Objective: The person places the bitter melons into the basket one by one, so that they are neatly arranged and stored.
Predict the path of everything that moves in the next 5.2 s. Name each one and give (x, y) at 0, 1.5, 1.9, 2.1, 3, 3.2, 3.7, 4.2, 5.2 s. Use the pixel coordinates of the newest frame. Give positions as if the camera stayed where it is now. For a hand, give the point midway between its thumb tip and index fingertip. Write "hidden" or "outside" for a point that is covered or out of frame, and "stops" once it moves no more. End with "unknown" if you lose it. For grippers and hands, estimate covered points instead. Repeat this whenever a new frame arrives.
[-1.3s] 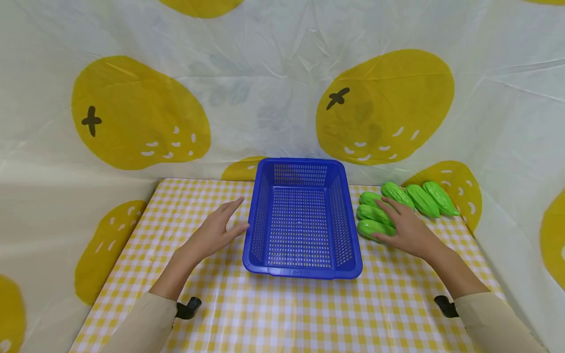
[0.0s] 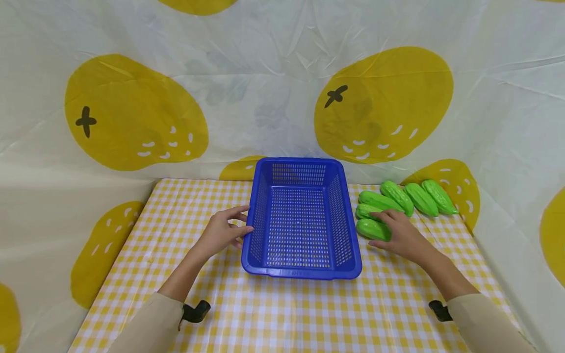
green bitter melon: (374, 230) (375, 234) (374, 234) (375, 234) (379, 220) (381, 213) (375, 197) (357, 189) (314, 195)
right hand: (376, 231) (376, 235) (375, 234) (374, 234) (381, 221) (384, 213) (376, 196) (360, 187) (313, 196)

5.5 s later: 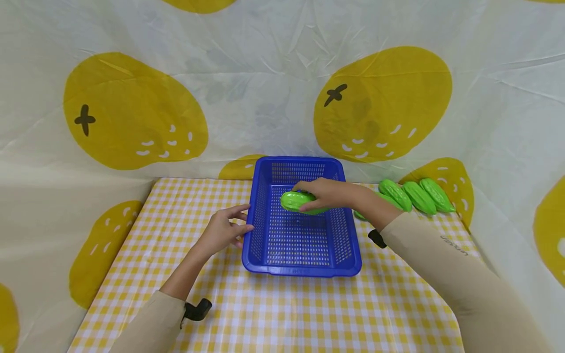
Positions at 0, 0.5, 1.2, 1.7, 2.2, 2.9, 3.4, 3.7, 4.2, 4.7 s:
green bitter melon: (301, 202) (295, 218) (286, 241) (284, 252) stops
right hand: (302, 202) (292, 220) (282, 242) (283, 253) (283, 258) (286, 258) (281, 258) (281, 250) (289, 232) (312, 211)

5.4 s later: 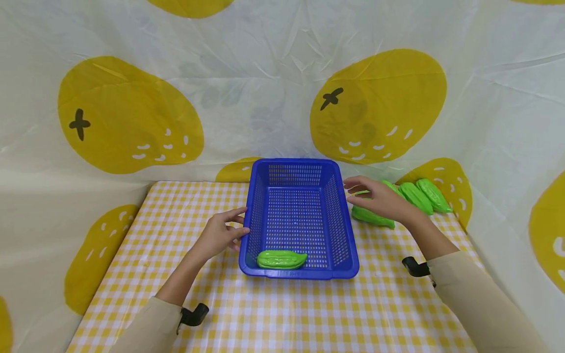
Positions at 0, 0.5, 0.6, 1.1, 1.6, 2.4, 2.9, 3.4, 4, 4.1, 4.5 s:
green bitter melon: (373, 216) (373, 216) (373, 216) (373, 216) (369, 217) (368, 216) (367, 216) (367, 217) (371, 208) (372, 205) (370, 194)
right hand: (352, 191) (372, 199) (374, 202) (374, 208) (374, 212) (372, 216) (371, 216) (372, 216) (375, 208) (376, 205) (374, 191)

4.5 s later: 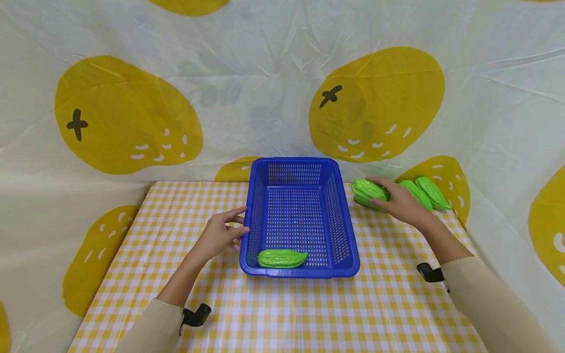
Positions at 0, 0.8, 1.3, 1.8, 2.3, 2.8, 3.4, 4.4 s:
green bitter melon: (371, 191) (344, 177) (319, 181) (304, 191) (292, 205) (288, 216) (283, 226) (281, 239)
right hand: (374, 189) (346, 175) (321, 181) (305, 192) (292, 206) (286, 218) (281, 228) (280, 241)

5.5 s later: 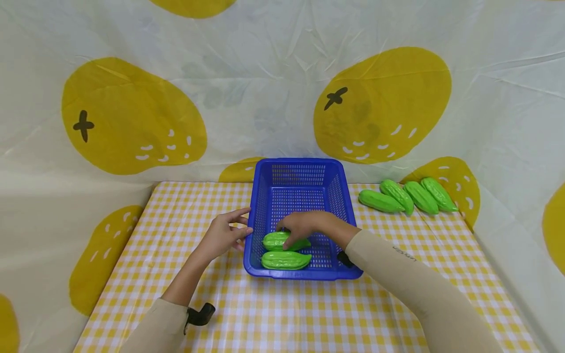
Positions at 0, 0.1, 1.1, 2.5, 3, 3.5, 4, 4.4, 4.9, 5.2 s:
right hand: (285, 243) (285, 243) (286, 244) (295, 203) (331, 174) (368, 176) (377, 192) (377, 196) stops

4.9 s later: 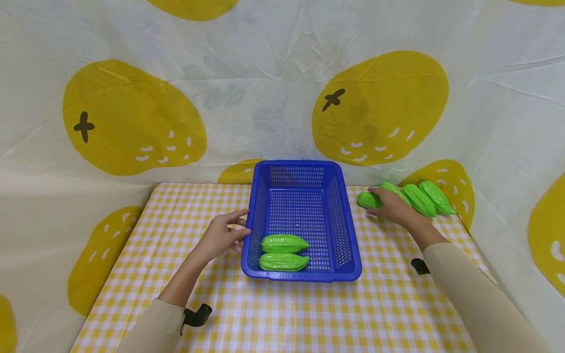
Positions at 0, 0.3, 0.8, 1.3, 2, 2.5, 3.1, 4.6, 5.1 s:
green bitter melon: (373, 201) (373, 202) (372, 201) (371, 201) (374, 190) (364, 179) (340, 175) (294, 204) (286, 214)
right hand: (374, 200) (376, 201) (374, 201) (374, 200) (377, 189) (365, 175) (343, 171) (294, 204) (287, 216)

